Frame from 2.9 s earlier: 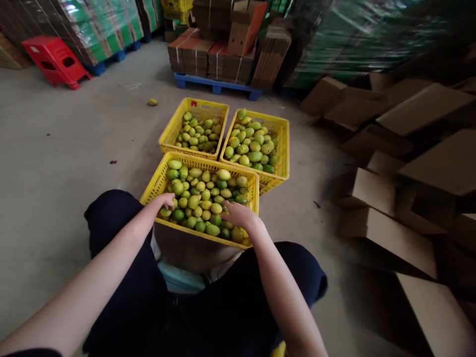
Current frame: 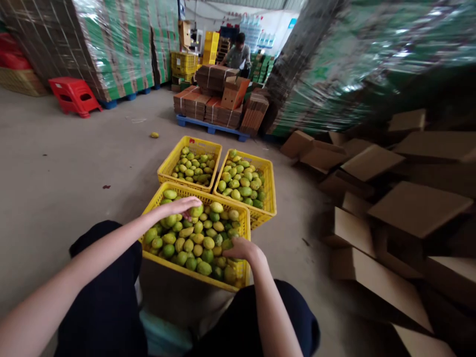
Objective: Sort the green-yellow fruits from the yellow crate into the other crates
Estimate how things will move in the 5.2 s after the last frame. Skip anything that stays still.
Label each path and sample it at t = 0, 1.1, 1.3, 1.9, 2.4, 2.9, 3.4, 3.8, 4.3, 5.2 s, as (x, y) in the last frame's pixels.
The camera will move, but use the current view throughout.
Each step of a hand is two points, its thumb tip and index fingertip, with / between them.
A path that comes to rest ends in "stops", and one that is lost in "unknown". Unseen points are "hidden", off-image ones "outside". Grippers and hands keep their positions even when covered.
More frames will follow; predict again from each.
yellow-green lemon: (196, 210) (196, 196) (202, 201) (207, 197) (199, 208) (194, 208) (191, 205) (196, 208) (194, 205) (194, 209)
round green lemon: (227, 245) (219, 208) (221, 205) (228, 203) (223, 212) (220, 216) (218, 217) (217, 216) (220, 215) (222, 217)
left hand: (201, 206)/(201, 209) (203, 206)/(198, 194) (206, 217)/(204, 197) (200, 201)/(209, 190) (202, 194)/(206, 199) (191, 196)/(200, 198) (195, 192)/(200, 195) (200, 195)/(203, 200) (194, 196)/(200, 191) (193, 200)/(201, 193)
right hand: (225, 256)/(230, 250) (210, 209)/(219, 204) (213, 206)/(222, 200) (231, 204)/(231, 197) (228, 200)/(222, 205) (226, 202)/(215, 205) (229, 198)/(212, 207) (229, 201)/(214, 206) (228, 205)/(221, 202) (230, 204)/(225, 203)

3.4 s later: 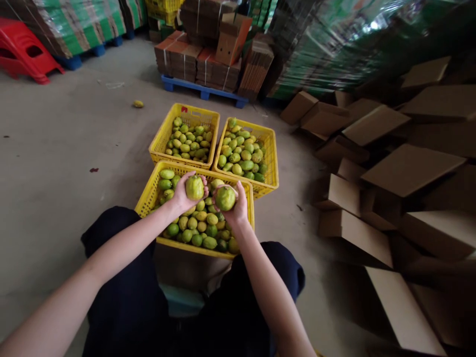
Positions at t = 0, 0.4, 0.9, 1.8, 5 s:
left hand: (197, 172)/(203, 176) (203, 175)/(207, 181) (196, 176)/(203, 171) (196, 181)/(204, 172) (170, 205)/(173, 201)
right hand: (237, 178)/(217, 188) (238, 182)/(221, 188) (235, 184)/(227, 182) (238, 183)/(232, 182) (245, 196)/(245, 198)

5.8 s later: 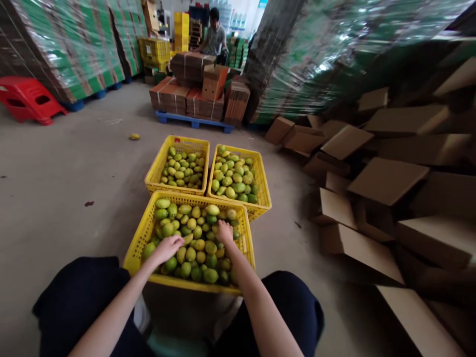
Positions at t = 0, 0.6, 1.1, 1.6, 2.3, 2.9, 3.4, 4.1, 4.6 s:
pale yellow-green oval lemon: (213, 210) (213, 210) (213, 210) (178, 231) (140, 248) (154, 236) (193, 219) (181, 207) (189, 208)
large bumpy green lemon: hidden hidden hidden hidden hidden (186, 221) (226, 216) (219, 213) (219, 217)
left hand: (184, 242)/(184, 247) (182, 265)/(182, 265) (172, 270)/(174, 264) (165, 237)/(167, 231) (140, 235)/(152, 235) (150, 222)/(160, 221) (193, 223)/(197, 208) (175, 193)/(191, 202) (191, 207)/(192, 195)
right hand: (219, 236)/(217, 226) (204, 224)/(204, 214) (193, 223)/(193, 211) (179, 236)/(180, 226) (173, 217)/(175, 208) (186, 221)/(193, 225) (229, 233)/(228, 209) (227, 216)/(217, 207) (223, 221)/(219, 211)

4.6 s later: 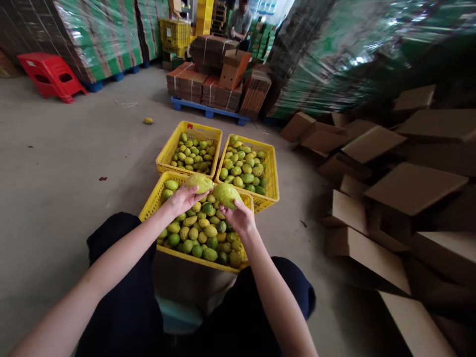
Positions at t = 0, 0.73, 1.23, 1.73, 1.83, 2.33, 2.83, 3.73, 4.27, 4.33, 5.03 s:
pale yellow-green oval lemon: (199, 184) (205, 190) (207, 199) (203, 212) (202, 211) (198, 204) (201, 203) (207, 198) (212, 208) (215, 209) (228, 213)
large bumpy green lemon: (227, 195) (220, 200) (225, 209) (219, 215) (219, 214) (223, 210) (222, 208) (225, 203) (212, 223) (213, 224) (211, 207)
left hand: (201, 183)/(203, 174) (210, 191)/(206, 185) (209, 194)/(208, 194) (207, 201)/(205, 200) (205, 199)/(205, 199) (195, 196)/(205, 195) (195, 191)/(208, 202) (211, 209)/(206, 190) (215, 214)/(216, 200) (215, 216)/(218, 201) (211, 222)/(212, 198)
right hand: (231, 199)/(228, 191) (211, 205)/(215, 199) (228, 203)/(224, 200) (228, 200)/(219, 204) (229, 202)/(219, 205) (227, 204)/(221, 203) (229, 200)/(216, 205) (217, 214)/(230, 195) (213, 211)/(213, 201) (212, 213)/(211, 204) (233, 209)/(220, 199)

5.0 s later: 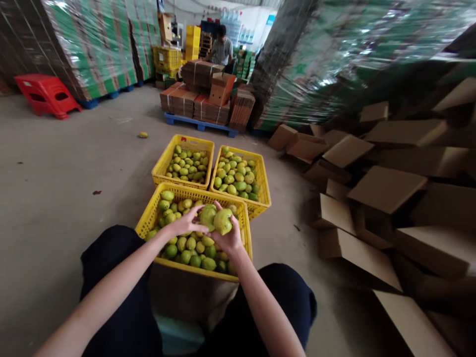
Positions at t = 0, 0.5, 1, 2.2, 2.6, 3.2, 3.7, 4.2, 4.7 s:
pale yellow-green oval lemon: (223, 220) (213, 226) (225, 218) (224, 225) (231, 228) (229, 228) (229, 226) (222, 230) (220, 225)
large bumpy green lemon: (207, 215) (204, 216) (200, 207) (197, 220) (192, 217) stops
left hand: (208, 230)/(208, 207) (210, 235)/(207, 210) (204, 217)/(203, 197) (197, 202)/(205, 208) (189, 200)/(202, 206) (189, 201)/(203, 203) (190, 201)/(204, 203) (188, 200)/(201, 202) (187, 198)/(197, 198)
right hand: (227, 215)/(215, 207) (216, 219)/(213, 218) (214, 217)/(222, 212) (227, 210)/(223, 215) (238, 210)/(224, 216) (235, 210)/(219, 219) (235, 209)/(221, 216) (223, 214)/(216, 220) (227, 210)/(219, 216)

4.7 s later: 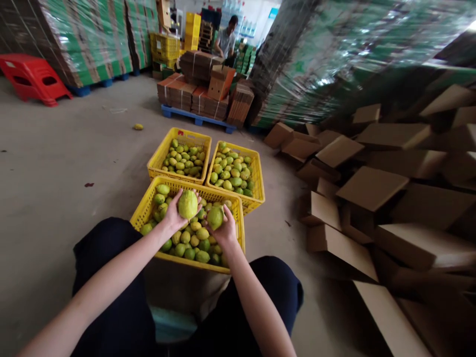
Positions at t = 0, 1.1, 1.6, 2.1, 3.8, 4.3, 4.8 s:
pale yellow-green oval lemon: (216, 216) (216, 217) (214, 220) (189, 189) hidden hidden hidden
large bumpy green lemon: (187, 204) (186, 208) (184, 204) (164, 194) hidden hidden hidden
left hand: (184, 190)/(193, 190) (184, 193)/(192, 190) (182, 192)/(192, 187) (159, 185)/(166, 183) (196, 187)/(198, 185) (168, 238)/(165, 233) (164, 246)/(162, 236)
right hand: (223, 202)/(215, 208) (225, 204)/(216, 207) (216, 209)/(210, 208) (188, 182)/(187, 193) (198, 248)/(197, 244) (201, 243)/(201, 239) (198, 240)/(199, 235)

